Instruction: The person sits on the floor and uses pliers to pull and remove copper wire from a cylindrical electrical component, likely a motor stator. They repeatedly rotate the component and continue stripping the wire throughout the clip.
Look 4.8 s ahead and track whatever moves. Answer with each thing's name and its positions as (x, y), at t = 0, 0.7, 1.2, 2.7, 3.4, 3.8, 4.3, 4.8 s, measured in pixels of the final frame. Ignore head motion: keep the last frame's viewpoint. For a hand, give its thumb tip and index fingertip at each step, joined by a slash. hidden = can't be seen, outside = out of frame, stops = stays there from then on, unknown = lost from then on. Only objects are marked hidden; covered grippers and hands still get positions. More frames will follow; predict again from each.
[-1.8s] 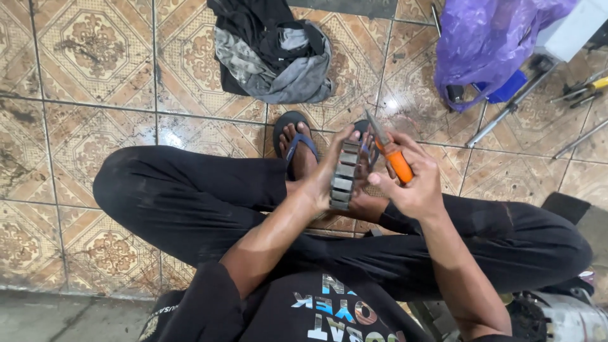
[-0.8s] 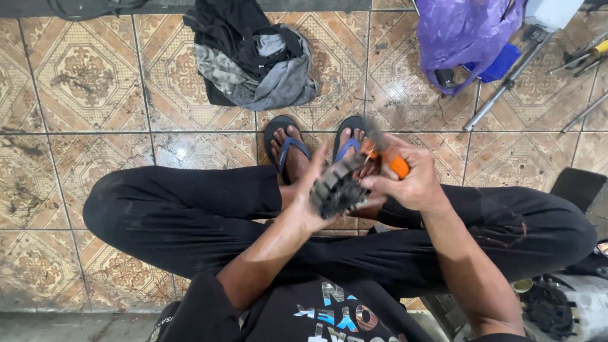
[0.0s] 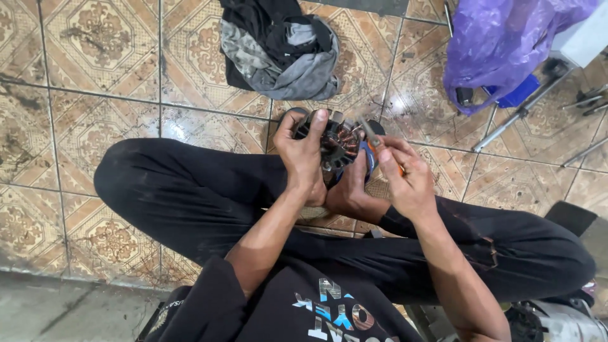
motor stator with copper windings: (329, 141) (340, 151) (348, 168) (359, 142) (350, 167) (348, 165) (339, 151) (346, 160)
orange-handled pliers: (379, 148) (372, 163) (400, 156) (397, 159) (376, 180) (377, 176) (373, 160) (374, 172)
left hand: (318, 112)/(310, 124) (332, 115)/(331, 126) (354, 132)/(350, 140) (342, 120)/(350, 124) (342, 121)/(354, 132) (335, 120)/(342, 126) (321, 118)/(326, 126) (329, 121)/(341, 129)
right hand: (383, 153)/(378, 168) (392, 157)/(387, 186) (421, 153)/(406, 171) (401, 167)/(402, 188) (395, 179)/(391, 209) (392, 177)/(381, 199) (377, 171)/(378, 177) (394, 170)/(384, 193)

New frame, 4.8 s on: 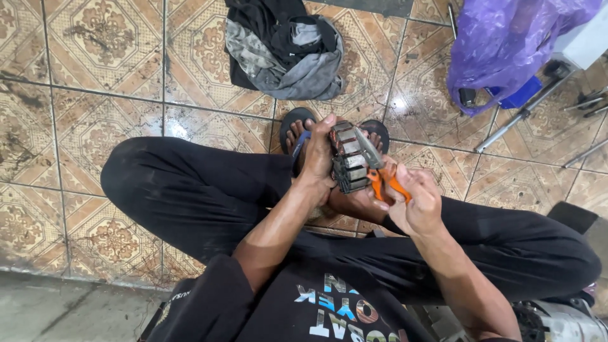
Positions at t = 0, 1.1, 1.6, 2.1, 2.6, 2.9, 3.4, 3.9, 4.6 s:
motor stator with copper windings: (350, 158) (344, 153) (344, 152) (341, 152) (339, 153) (340, 158) (350, 167) (344, 164) (365, 128)
orange-handled pliers: (378, 169) (386, 157) (377, 159) (376, 159) (377, 165) (379, 165) (398, 163) (396, 182) (418, 160)
left hand: (333, 119)/(344, 127) (328, 123)/(310, 111) (323, 120)/(330, 121) (316, 122)/(326, 129) (316, 116)/(318, 135) (320, 113)/(328, 128) (345, 123)/(344, 143) (342, 108)/(375, 120) (351, 131)/(360, 122)
right hand: (398, 167)/(389, 189) (403, 164)/(395, 193) (380, 174)/(380, 173) (379, 175)/(385, 177) (382, 176)/(379, 192) (395, 171)/(385, 199) (413, 170)/(400, 198) (399, 193)/(395, 207) (433, 175)/(418, 204)

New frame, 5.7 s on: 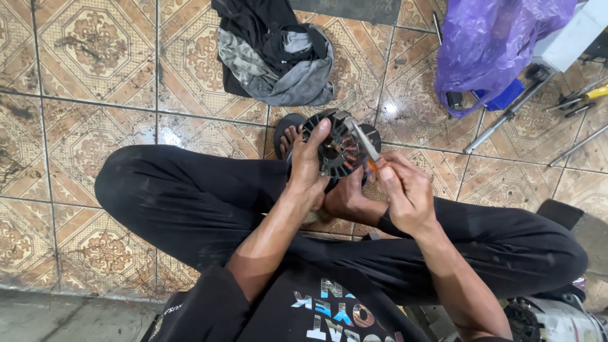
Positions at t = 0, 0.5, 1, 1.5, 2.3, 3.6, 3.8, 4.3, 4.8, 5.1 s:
motor stator with copper windings: (332, 143) (349, 157) (345, 150) (361, 129) (327, 137) (335, 144) (337, 146) (342, 150) (327, 140) (329, 143)
orange-handled pliers: (374, 159) (405, 164) (394, 174) (423, 163) (389, 150) (366, 165) (371, 169) (376, 169) (367, 153) (364, 162)
left hand: (327, 122)/(333, 123) (348, 136)/(351, 137) (335, 110)/(358, 109) (356, 160)/(352, 102) (320, 106)/(326, 125) (315, 116)/(340, 118) (316, 107)/(343, 125) (325, 115)/(351, 123) (305, 118)/(297, 128) (306, 113)/(333, 120)
right hand: (386, 168)/(379, 191) (422, 172)/(401, 176) (405, 184)/(397, 203) (440, 172)/(414, 192) (390, 162)/(387, 166) (380, 172)/(372, 200) (386, 170)/(375, 194) (392, 175)/(376, 201) (364, 166)/(372, 168) (375, 170)/(369, 198)

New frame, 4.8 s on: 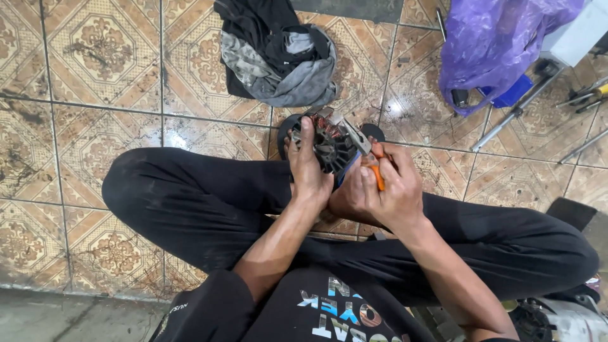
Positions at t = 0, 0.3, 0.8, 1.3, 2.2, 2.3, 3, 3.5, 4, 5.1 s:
motor stator with copper windings: (328, 141) (330, 143) (349, 149) (366, 118) (323, 136) (315, 135) (292, 130) (279, 127) (310, 128) (336, 137)
orange-handled pliers: (368, 153) (364, 163) (395, 161) (414, 156) (382, 160) (376, 156) (350, 166) (450, 132) (548, 128) (374, 151)
left hand: (305, 119)/(298, 128) (306, 114)/(334, 120) (332, 117)/(352, 122) (342, 166)/(343, 88) (308, 118)/(309, 121) (300, 115)/(301, 119) (260, 108)/(274, 117) (246, 103)/(272, 95) (292, 110)/(294, 107) (316, 116)/(319, 115)
right hand: (365, 166)/(373, 168) (375, 170)/(370, 198) (407, 170)/(397, 198) (427, 167)/(412, 199) (388, 173)/(381, 190) (379, 170)/(377, 183) (328, 194)/(361, 199) (430, 139)/(432, 143) (518, 111)/(527, 109) (391, 151)/(384, 178)

